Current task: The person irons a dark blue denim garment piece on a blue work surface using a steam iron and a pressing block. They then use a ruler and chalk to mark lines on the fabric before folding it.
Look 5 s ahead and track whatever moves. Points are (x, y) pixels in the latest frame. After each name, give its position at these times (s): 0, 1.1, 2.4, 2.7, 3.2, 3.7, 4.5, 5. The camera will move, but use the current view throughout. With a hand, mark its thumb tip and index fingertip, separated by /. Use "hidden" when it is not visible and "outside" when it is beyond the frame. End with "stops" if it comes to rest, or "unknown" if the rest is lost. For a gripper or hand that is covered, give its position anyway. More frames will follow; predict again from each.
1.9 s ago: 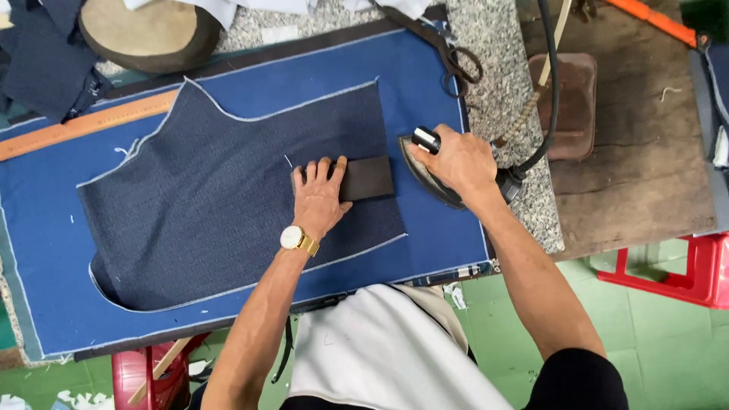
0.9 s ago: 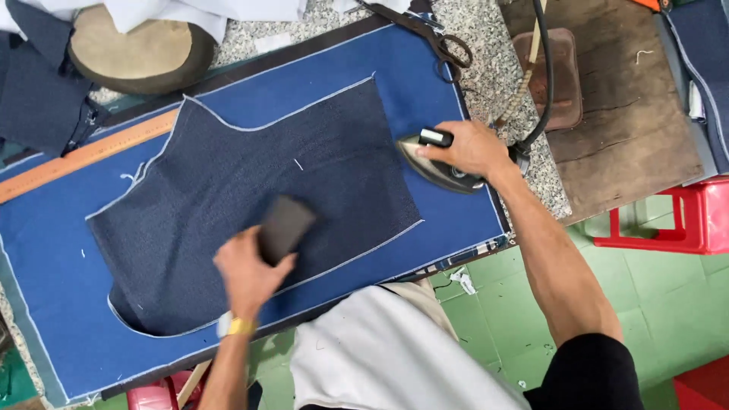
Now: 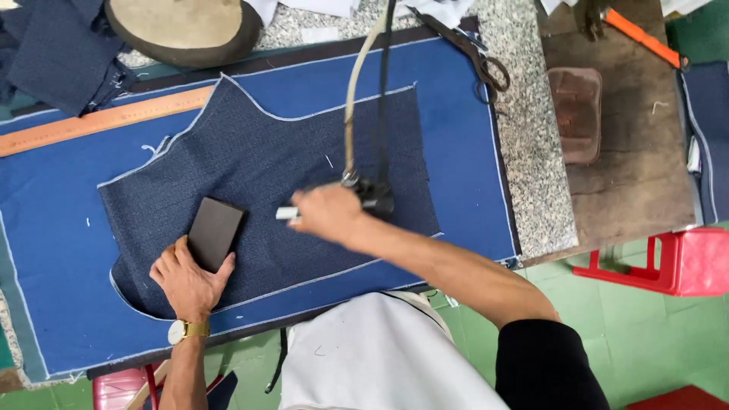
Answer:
steam iron with black handle: (337, 205) (455, 191) (392, 166) (381, 178) (410, 164) (462, 171) (490, 170) (488, 172)
dark rectangular pressing block: (211, 240) (210, 240) (212, 238) (209, 239) (209, 241) (368, 193) (392, 174) (391, 174)
left hand: (235, 255)/(183, 236) (232, 255)/(183, 240) (236, 254)/(185, 238) (232, 256)/(184, 237) (233, 260)/(183, 239) (365, 218)/(359, 174) (386, 201)/(384, 154) (386, 199)/(383, 154)
right hand: (291, 224)/(302, 209) (437, 185)/(447, 167) (354, 197)/(365, 179) (337, 210)/(347, 191) (371, 179)/(376, 164) (423, 161)/(436, 154) (461, 151)/(476, 148) (458, 154)/(474, 147)

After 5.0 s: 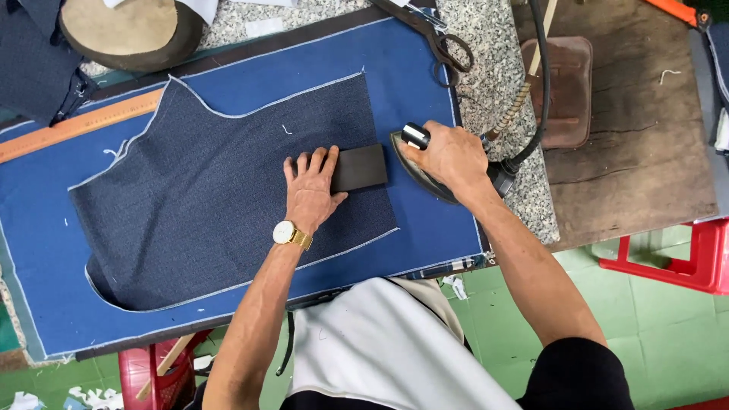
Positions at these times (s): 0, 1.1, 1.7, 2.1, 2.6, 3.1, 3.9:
steam iron with black handle: (437, 165) (423, 176) (289, 162) (346, 97) (300, 159) (194, 162) (328, 105)
dark rectangular pressing block: (345, 170) (315, 254) (273, 257) (275, 256) (266, 257) (267, 257) (272, 255)
left hand: (342, 196)/(335, 149) (316, 277)/(304, 235) (279, 278)/(258, 238) stops
right hand: (400, 147)/(424, 138) (388, 174)/(406, 160) (238, 181)/(255, 162) (301, 81)/(330, 69) (264, 190)/(265, 167) (148, 196)/(170, 171) (284, 92)/(312, 87)

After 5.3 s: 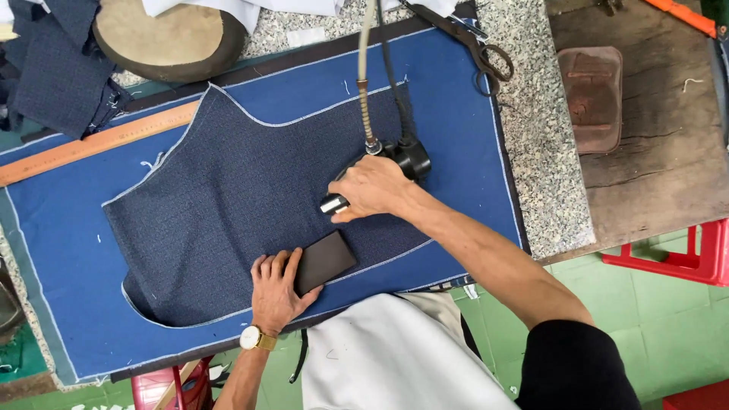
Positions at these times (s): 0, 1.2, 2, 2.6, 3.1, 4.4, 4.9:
steam iron with black handle: (374, 182) (506, 188) (623, 102) (614, 102) stops
dark rectangular pressing block: (316, 265) (392, 189) stops
left hand: (320, 285)/(300, 248) (388, 209)/(395, 178) stops
right hand: (335, 219)/(338, 195) (468, 182)/(484, 182) (616, 52)/(636, 81) (611, 47)/(640, 65) (611, 47)/(636, 70) (611, 48)/(644, 62) (612, 48)/(636, 71)

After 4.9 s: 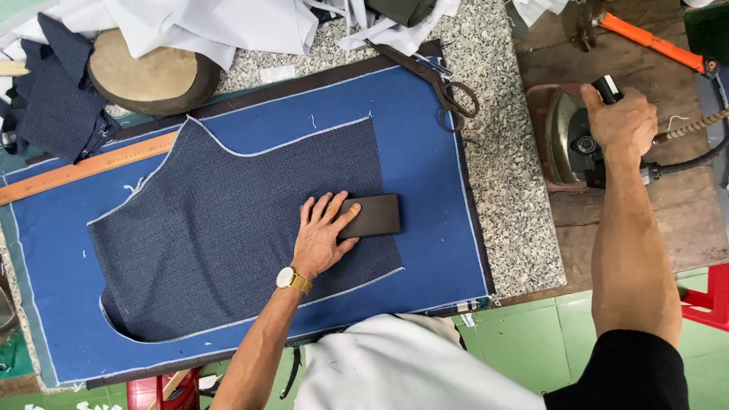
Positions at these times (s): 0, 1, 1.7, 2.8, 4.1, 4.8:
dark rectangular pressing block: (359, 216) (299, 104) (268, 103) stops
wooden ruler: (87, 169) (87, 169) (87, 169) (87, 169) (92, 173) (150, 277)
blue tailor's chalk: hidden hidden hidden hidden outside (258, 278)
left hand: (355, 238)/(358, 206) (309, 135)/(308, 100) (372, 231)/(358, 193) (124, 185)/(109, 166) (124, 161)/(112, 147) (146, 278)/(147, 247)
right hand: (585, 85)/(612, 108) (584, 87)/(613, 110) (557, 105)/(582, 83) (306, 174)/(305, 170) outside (254, 283)/(252, 275)

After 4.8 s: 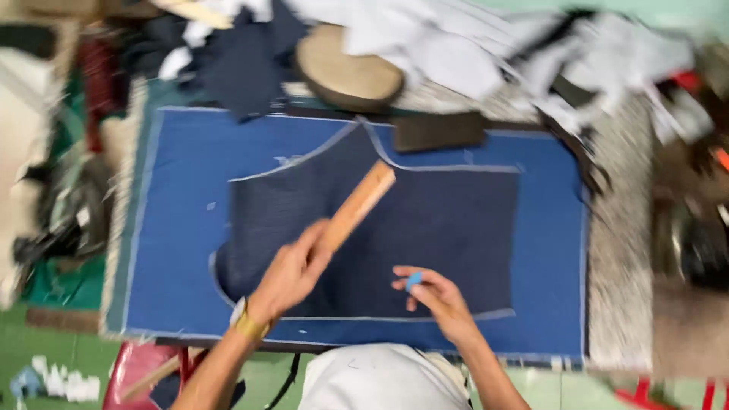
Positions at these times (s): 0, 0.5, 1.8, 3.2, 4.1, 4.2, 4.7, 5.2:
wooden ruler: (316, 253) (362, 296) (398, 225) (391, 224) (389, 224) (389, 224) (385, 226) (422, 234)
blue tailor's chalk: (413, 280) (461, 299) (492, 301) (493, 261) (473, 243) (472, 243) (473, 290) (536, 391)
left hand: (327, 253)/(329, 224) (402, 297)/(415, 276) (433, 235)/(448, 224) (430, 234)/(444, 222) (429, 235)/(444, 222) (429, 235)/(443, 222) (413, 235)/(436, 219) (435, 223)/(430, 218)
right hand: (413, 284)/(403, 276) (460, 305)/(455, 306) (490, 307)/(486, 307) (490, 269)/(494, 262) (471, 251)/(475, 241) (471, 251)/(474, 241) (475, 297)/(477, 291) (542, 404)/(538, 389)

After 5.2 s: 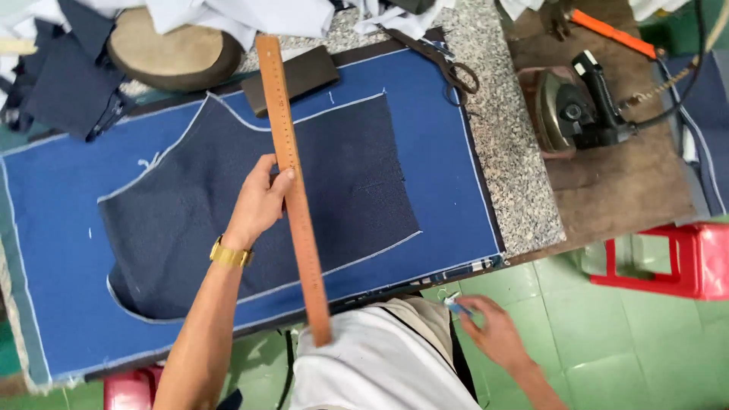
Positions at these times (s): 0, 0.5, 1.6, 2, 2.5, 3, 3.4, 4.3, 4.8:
wooden ruler: (293, 189) (358, 226) (366, 213) stops
blue tailor's chalk: (456, 306) (431, 221) (398, 260) (416, 187) (398, 154) (378, 137) (361, 142) (356, 136) (360, 153)
left hand: (292, 173)/(289, 170) (357, 214)/(350, 193) (364, 203)/(347, 173) stops
right hand: (462, 316)/(458, 304) (437, 228)/(433, 221) (405, 263)/(403, 259) (419, 195)/(418, 187) (406, 163)/(403, 153) (385, 147)/(381, 136) (367, 148)/(361, 134) (361, 141)/(355, 129) (359, 164)/(354, 152)

